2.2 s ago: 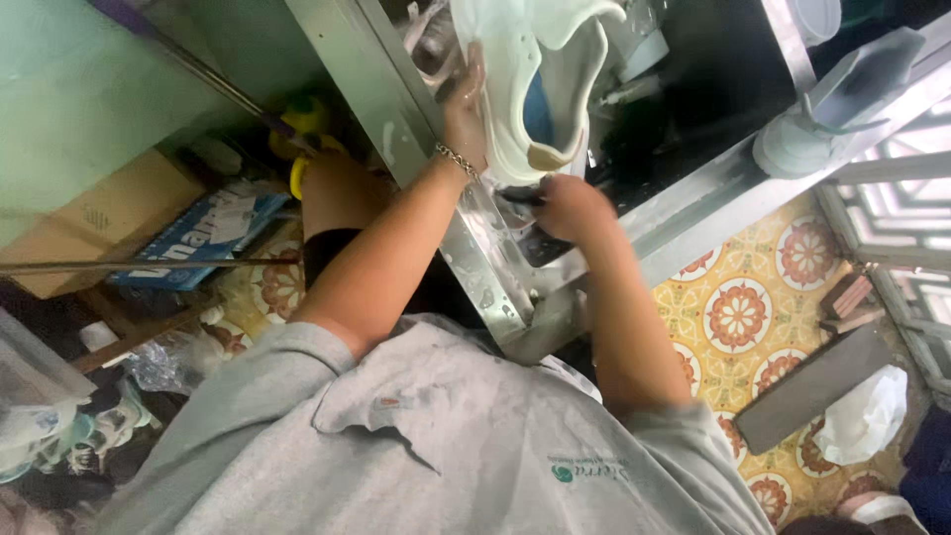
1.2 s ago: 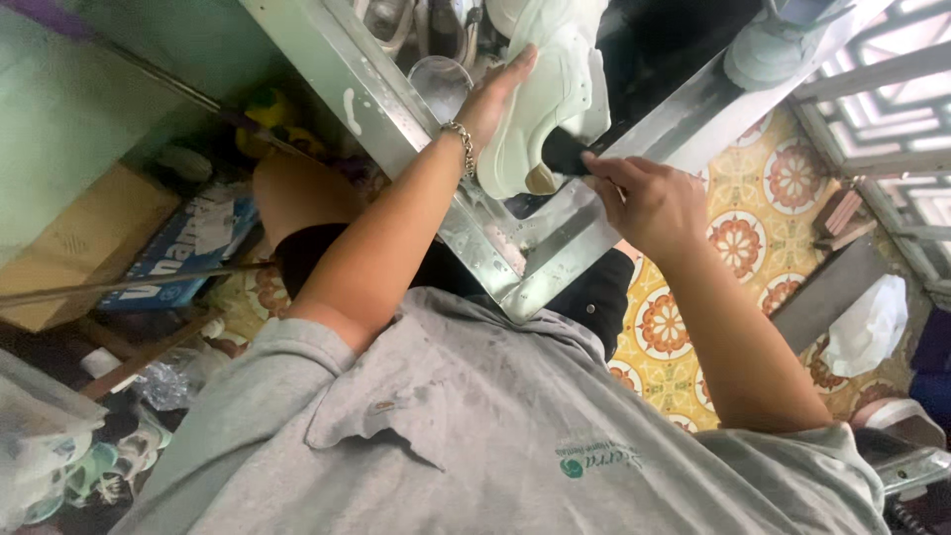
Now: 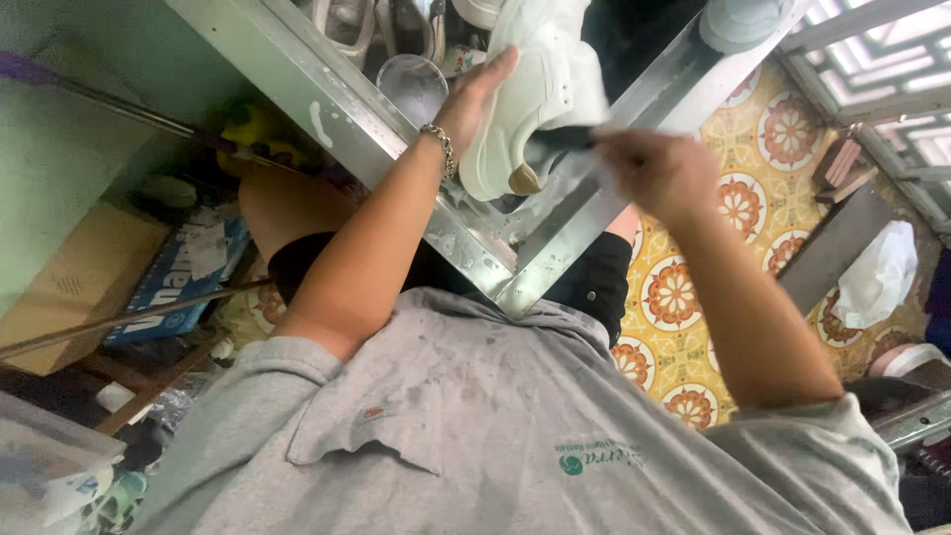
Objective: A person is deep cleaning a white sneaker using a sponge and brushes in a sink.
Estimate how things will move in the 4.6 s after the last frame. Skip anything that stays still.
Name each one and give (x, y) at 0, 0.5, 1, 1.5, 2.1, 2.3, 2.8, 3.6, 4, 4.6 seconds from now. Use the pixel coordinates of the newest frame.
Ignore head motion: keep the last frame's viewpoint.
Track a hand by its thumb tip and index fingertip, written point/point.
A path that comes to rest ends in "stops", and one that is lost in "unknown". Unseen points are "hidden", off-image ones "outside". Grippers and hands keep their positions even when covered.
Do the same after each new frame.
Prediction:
black scrub brush: (572, 140) (584, 144) (606, 125) (557, 159) (568, 141) (617, 128) (560, 159) (576, 156) (572, 158) (551, 188)
left hand: (510, 51)/(509, 49) (511, 49)/(519, 48) (512, 53)/(518, 51) (515, 53)/(517, 54) (519, 54)/(516, 52) (528, 64)/(525, 64) (522, 60)/(522, 54) (520, 62)/(531, 56) (505, 74)/(511, 35) (518, 108)/(515, 52)
right hand: (608, 146)/(594, 145) (623, 140)/(621, 136) (618, 147)/(615, 138) (592, 162)/(590, 158) (602, 145)/(597, 121) (616, 143)/(607, 131) (598, 166)/(598, 147) (603, 171)/(608, 160) (591, 163)/(590, 159) (565, 186)/(568, 205)

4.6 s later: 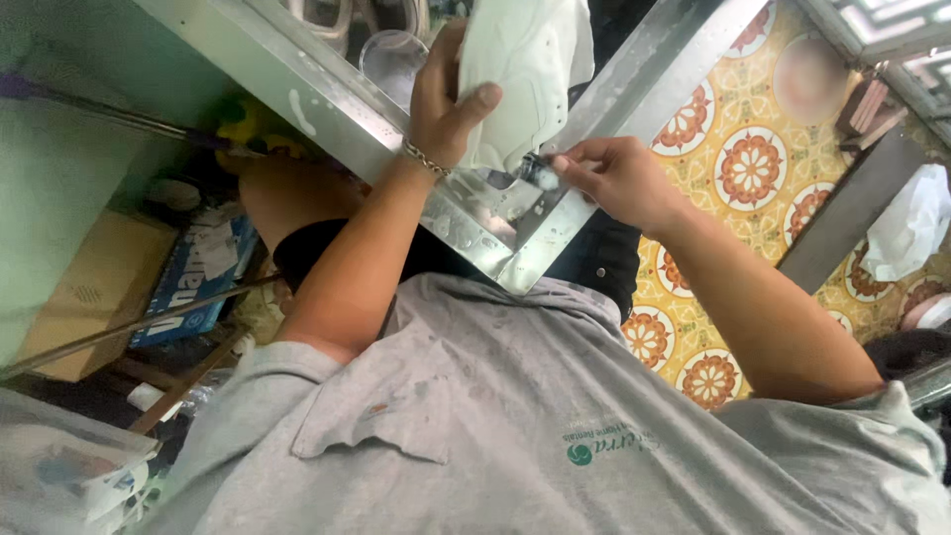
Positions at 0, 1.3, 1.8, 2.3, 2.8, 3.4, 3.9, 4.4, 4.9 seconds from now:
white sneaker: (520, 74) (542, 93) (537, 94) (535, 90) (527, 83) (528, 79) (521, 78) (518, 81) (533, 67)
black scrub brush: (542, 168) (550, 180) (567, 172) (546, 170) (590, 106) (544, 160) (583, 109) (564, 131) (504, 113)
left hand: (494, 89)/(487, 29) (521, 87)/(523, 54) (508, 79)/(517, 38) (508, 76)/(519, 34) (500, 58)/(518, 30) (502, 54)/(514, 34) (502, 59)/(519, 37) (492, 56)/(503, 48) (505, 56)/(509, 50)
right hand: (556, 165)/(562, 184) (572, 181)/(570, 168) (591, 170)/(594, 171) (567, 172)/(568, 173) (588, 115)/(593, 136) (564, 143)/(564, 162) (590, 119)/(584, 137) (587, 117)/(579, 136) (537, 168)/(534, 178)

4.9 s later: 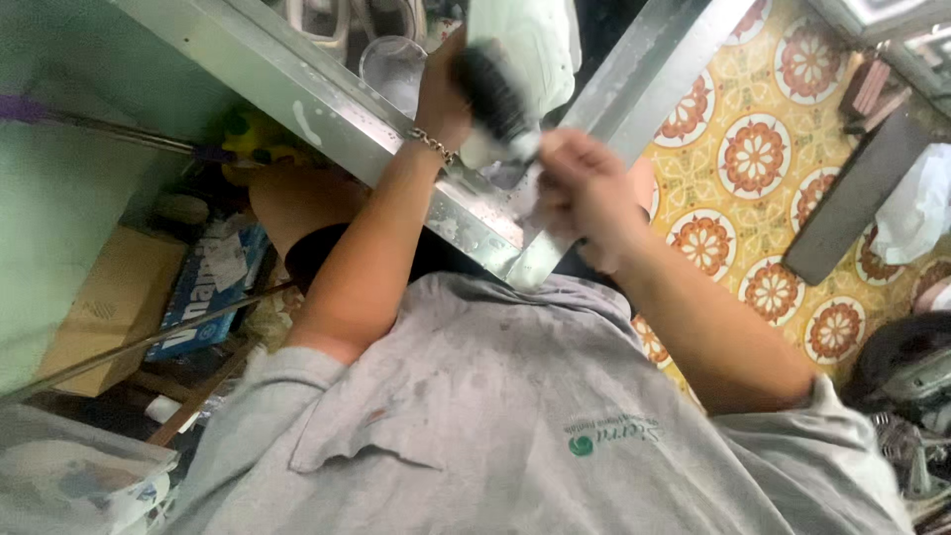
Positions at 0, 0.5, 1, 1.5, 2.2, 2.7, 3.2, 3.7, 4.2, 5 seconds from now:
white sneaker: (532, 59) (522, 78) (519, 68) (526, 72) (518, 87) (521, 92) (526, 94) (523, 88) (521, 94) (512, 107)
black scrub brush: (505, 107) (548, 142) (580, 92) (546, 159) (598, 69) (550, 138) (616, 78) (549, 146) (599, 94) (582, 104)
left hand: (504, 49)/(508, 44) (492, 44)/(494, 63) (491, 45)/(503, 41) (494, 51)/(516, 35) (492, 38)/(506, 53) (490, 45)/(514, 46) (489, 53)/(504, 47) (491, 55)/(506, 42) (494, 50)/(514, 54) (490, 48)/(523, 60)
right hand: (541, 161)/(537, 171) (573, 145)/(566, 154) (593, 97)/(591, 109) (569, 153)/(573, 172) (617, 91)/(615, 86) (590, 139)/(578, 125) (621, 109)/(630, 96) (598, 140)/(585, 132) (623, 120)/(605, 104) (591, 106)/(585, 101)

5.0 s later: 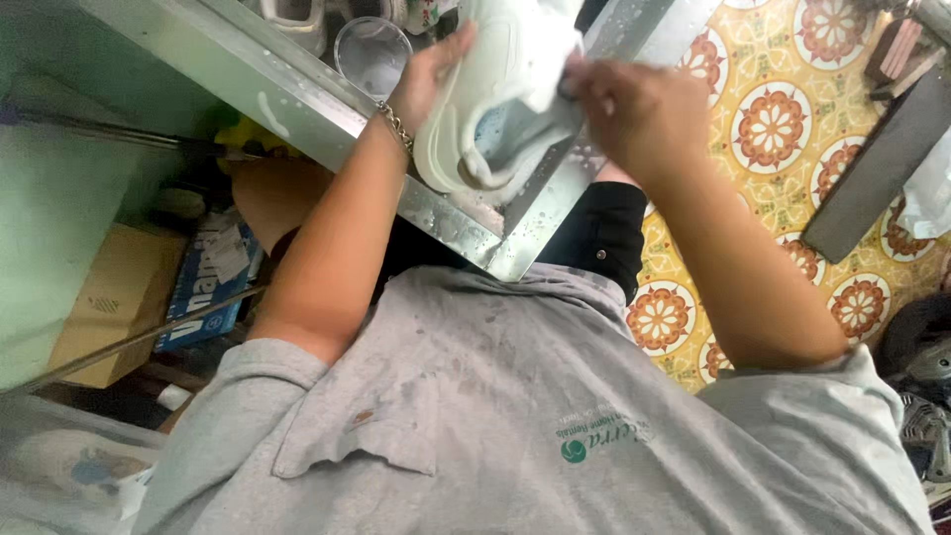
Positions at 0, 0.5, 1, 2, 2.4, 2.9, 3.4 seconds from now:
white sneaker: (498, 89) (512, 146) (500, 167) (495, 175) (490, 175) (497, 169) (460, 115)
black scrub brush: (569, 83) (513, 161) (484, 189) (481, 192) (468, 189) (474, 194) (532, 72)
left hand: (471, 27)/(508, 37) (496, 83)/(511, 98) (464, 268)/(453, 140) (445, 230)/(455, 146) (445, 222)/(449, 147) (451, 229)/(443, 148) (480, 203)/(403, 136)
right hand: (579, 85)/(572, 79) (564, 155)/(560, 156) (531, 197)/(516, 187) (535, 186)/(522, 185) (512, 189)/(499, 175) (515, 203)/(507, 187) (475, 160)/(505, 127)

